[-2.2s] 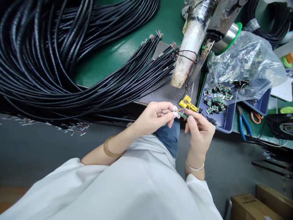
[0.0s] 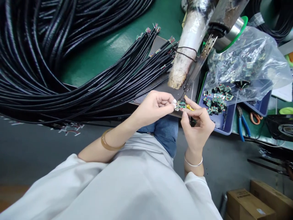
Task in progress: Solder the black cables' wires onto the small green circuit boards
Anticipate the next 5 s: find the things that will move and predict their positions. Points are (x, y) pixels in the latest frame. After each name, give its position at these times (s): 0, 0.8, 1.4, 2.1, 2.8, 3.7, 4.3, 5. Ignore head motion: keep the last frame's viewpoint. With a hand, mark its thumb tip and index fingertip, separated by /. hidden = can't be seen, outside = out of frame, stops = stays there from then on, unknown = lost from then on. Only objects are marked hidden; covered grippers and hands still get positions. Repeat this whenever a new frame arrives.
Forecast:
black cable: (164, 103) (166, 98) (166, 109) (165, 107) (167, 97) (167, 97) (167, 99) (167, 102)
small green circuit board: (182, 105) (183, 103) (181, 112) (182, 107) (184, 102) (184, 101) (184, 102) (183, 105)
thin silver solder wire: (195, 96) (193, 89) (193, 91) (194, 93) (194, 88) hidden hidden hidden
left hand: (176, 109)/(174, 112) (178, 107)/(171, 108) (176, 117)/(175, 119) (175, 112)/(172, 115) (179, 106)/(170, 108) (180, 106)/(170, 108) (179, 107)/(170, 109) (179, 110)/(172, 112)
right hand: (183, 113)/(186, 117) (184, 112)/(184, 116) (181, 115)/(180, 114) (182, 114)/(182, 115) (184, 111)/(184, 112) (184, 110)/(185, 114) (184, 110)/(184, 112) (186, 110)/(188, 110)

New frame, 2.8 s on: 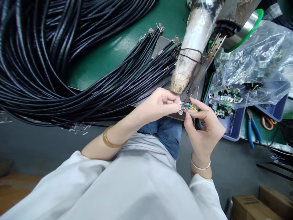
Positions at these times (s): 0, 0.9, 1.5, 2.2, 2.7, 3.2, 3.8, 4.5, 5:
black cable: (169, 101) (169, 102) (169, 103) (169, 106) (162, 118) (163, 115) (165, 115) (166, 109) (168, 104)
small green circuit board: (187, 106) (187, 106) (187, 107) (185, 110) (187, 124) (183, 118) (182, 115) (185, 110) (187, 107)
left hand: (182, 111)/(172, 113) (183, 112)/(172, 113) (181, 112)/(172, 113) (181, 115)/(174, 117) (179, 122)/(176, 124) (178, 119)/(176, 120) (178, 120)/(173, 120) (180, 112)/(177, 117) (180, 111)/(176, 115)
right hand: (187, 116)/(187, 117) (187, 115)/(188, 120) (187, 115)/(187, 118) (189, 115)/(191, 115) (193, 124)/(193, 123) (185, 127)/(182, 118) (183, 127)/(178, 119) (186, 117)/(186, 118) (188, 114)/(187, 117)

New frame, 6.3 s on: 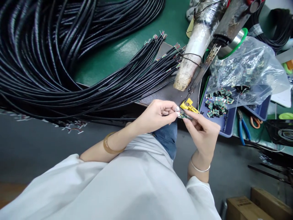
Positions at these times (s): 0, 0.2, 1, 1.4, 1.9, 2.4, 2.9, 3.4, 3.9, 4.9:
black cable: (167, 112) (168, 117) (170, 108) (169, 105) (169, 106) (168, 108) (167, 113) (165, 112) (168, 107) (170, 106)
small green circuit board: (185, 116) (183, 116) (186, 108) (187, 105) (187, 106) (190, 108) (186, 118) (183, 113) (184, 107) (186, 105)
thin silver solder wire: hidden hidden hidden hidden hidden (192, 95) (198, 99) (205, 104) hidden hidden
left hand: (178, 116)/(177, 119) (179, 119)/(177, 121) (180, 108)/(182, 112) (181, 106)/(182, 109) (180, 105)/(180, 110) (181, 110)/(179, 112) (181, 118)/(178, 120) (178, 113)/(177, 115) (179, 106)/(182, 109) (179, 105)/(179, 111)
right hand: (185, 119)/(184, 111) (183, 118)/(183, 120) (186, 114)/(188, 116) (186, 110)/(187, 112) (185, 113)/(187, 115) (189, 112)/(191, 112) (181, 121)/(183, 113) (218, 125)/(231, 121) (186, 113)/(187, 114) (186, 109)/(186, 113)

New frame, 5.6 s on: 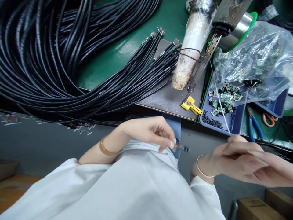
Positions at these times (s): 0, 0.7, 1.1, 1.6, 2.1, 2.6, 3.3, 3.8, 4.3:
black cable: (165, 139) (165, 119) (168, 119) (169, 119) (167, 117) (169, 108) (170, 105) (169, 107) (158, 123)
small green circuit board: (186, 149) (188, 114) (188, 111) (184, 116) (189, 116) (187, 108) (188, 102) (186, 104) (169, 122)
thin silver solder wire: hidden (215, 86) (195, 97) (194, 97) (195, 98) hidden hidden hidden (224, 101)
left hand: (174, 147)/(173, 154) (178, 121)/(180, 122) (180, 118)/(182, 118) (179, 121)/(182, 121) (179, 117)/(179, 121) (180, 109)/(182, 111) (179, 106)/(182, 105) (179, 108)/(180, 108) (168, 121)/(169, 120)

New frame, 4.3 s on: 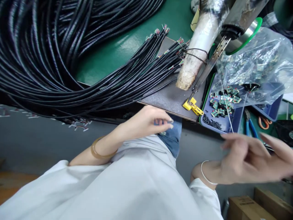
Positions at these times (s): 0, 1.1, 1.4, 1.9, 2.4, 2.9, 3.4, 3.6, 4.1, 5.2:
black cable: hidden (171, 128) (170, 118) (169, 115) (169, 112) (170, 112) (171, 112) (171, 112) (172, 116) (169, 113)
small green circuit board: hidden (204, 121) (206, 118) (197, 111) (196, 115) (187, 115) (186, 115) (191, 116) (194, 111) (188, 112)
thin silver solder wire: (226, 103) (207, 99) (209, 99) (200, 97) (200, 98) (199, 98) (200, 99) (202, 99) (198, 99) (196, 99)
left hand: (170, 120)/(171, 119) (184, 130)/(188, 130) (184, 121)/(186, 118) (184, 117)/(181, 116) (184, 115)/(180, 112) (185, 118)/(179, 116) (185, 118)/(179, 117) (185, 117)/(180, 114) (186, 116)/(185, 114) (185, 113)/(180, 112)
right hand: (234, 133)/(245, 126) (209, 119)/(216, 125) (209, 119)/(215, 125) (198, 117)/(200, 119) (195, 121)/(197, 123) (186, 125)/(188, 127) (187, 123)/(189, 126) (193, 122)/(195, 125) (194, 120)/(195, 120) (190, 121)/(192, 122)

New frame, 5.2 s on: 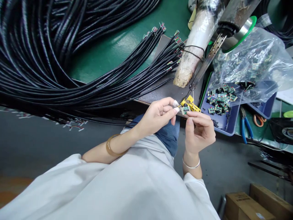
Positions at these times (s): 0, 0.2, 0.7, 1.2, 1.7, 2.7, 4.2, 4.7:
black cable: (167, 111) (166, 111) (171, 104) (171, 102) (170, 102) (171, 103) (171, 111) (167, 114)
small green circuit board: (185, 109) (194, 107) (189, 100) (190, 97) (189, 99) (190, 98) (193, 112) (187, 117)
left hand: (182, 111)/(177, 110) (180, 113)/(176, 113) (183, 105)/(180, 109) (183, 103)/(182, 105) (182, 103)/(181, 108) (182, 103)/(183, 106) (183, 114)/(181, 109) (183, 118)/(177, 124)
right hand: (188, 119)/(189, 120) (191, 115)/(192, 115) (186, 110)/(187, 113) (186, 107)/(186, 108) (186, 107)/(186, 108) (186, 108)/(187, 109) (197, 110)/(200, 114) (191, 116)/(187, 111)

